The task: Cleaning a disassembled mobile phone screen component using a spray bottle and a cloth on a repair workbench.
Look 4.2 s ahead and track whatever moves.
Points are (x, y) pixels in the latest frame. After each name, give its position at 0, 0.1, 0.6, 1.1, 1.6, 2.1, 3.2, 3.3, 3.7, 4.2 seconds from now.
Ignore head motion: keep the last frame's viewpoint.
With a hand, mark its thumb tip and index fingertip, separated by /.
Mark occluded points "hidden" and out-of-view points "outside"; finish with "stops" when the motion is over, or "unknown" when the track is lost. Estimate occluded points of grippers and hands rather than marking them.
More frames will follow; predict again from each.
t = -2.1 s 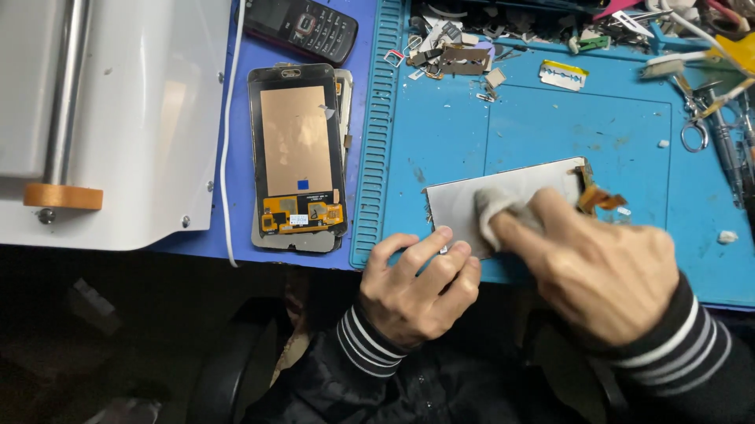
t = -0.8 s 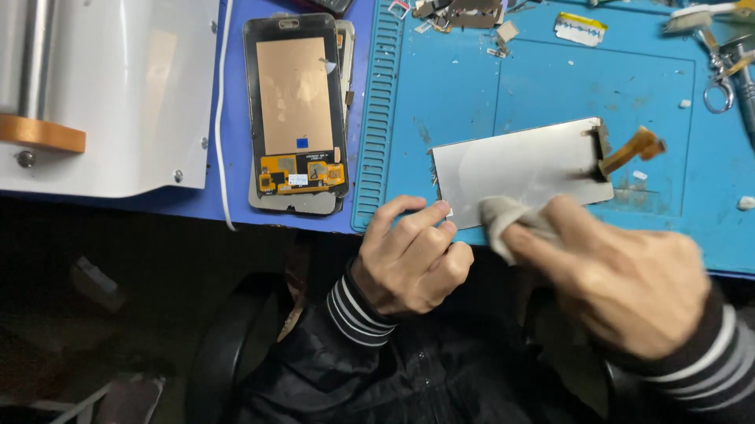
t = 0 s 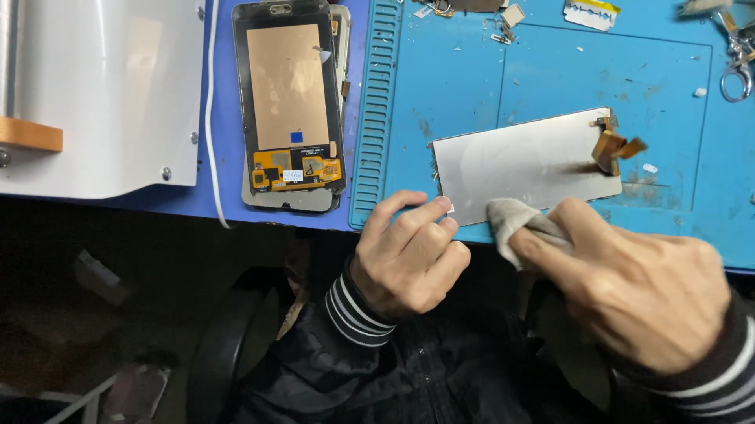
off-white cleaning cloth: (513, 225) (528, 217) (542, 223) (524, 235) (521, 234) (518, 228) (533, 227) (547, 223) (525, 226) (529, 228)
right hand: (574, 252)/(521, 212) (579, 248)/(524, 209) (611, 259)/(539, 218) (561, 255)/(519, 223) (575, 257)/(521, 220) (556, 250)/(520, 214) (568, 257)/(531, 208) (576, 255)/(538, 205) (565, 259)/(528, 207) (561, 262)/(526, 210)

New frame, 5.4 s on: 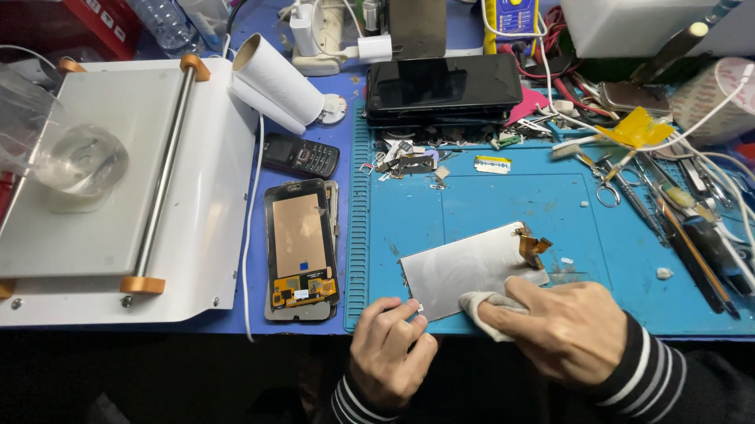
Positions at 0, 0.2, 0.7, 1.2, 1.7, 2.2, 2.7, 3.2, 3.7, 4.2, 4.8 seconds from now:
off-white cleaning cloth: (483, 307) (489, 303) (501, 285) (487, 305) (472, 292) (507, 278) (473, 304) (475, 279) (498, 272) (497, 285) (496, 273)
right hand: (525, 320)/(487, 292) (530, 328)/(493, 298) (539, 308)/(502, 279) (537, 321)/(499, 290) (515, 320)/(484, 287) (530, 303)/(504, 271) (515, 324)/(482, 291) (505, 301)/(483, 269) (518, 295)/(499, 267) (519, 295)/(493, 270) (528, 295)/(497, 265)

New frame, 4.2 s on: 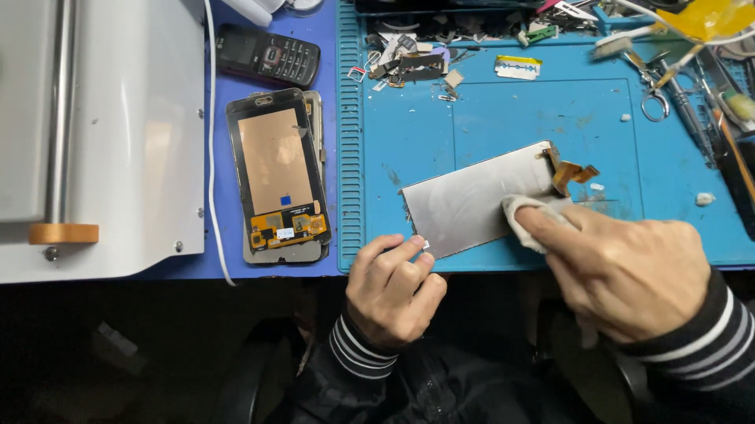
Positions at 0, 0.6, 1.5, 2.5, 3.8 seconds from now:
off-white cleaning cloth: (524, 216) (522, 201) (522, 202) (508, 182) (510, 206)
right hand: (551, 229)/(522, 198) (560, 228)/(526, 191) (556, 233)/(531, 199) (544, 218)/(518, 180) (529, 222)/(509, 191)

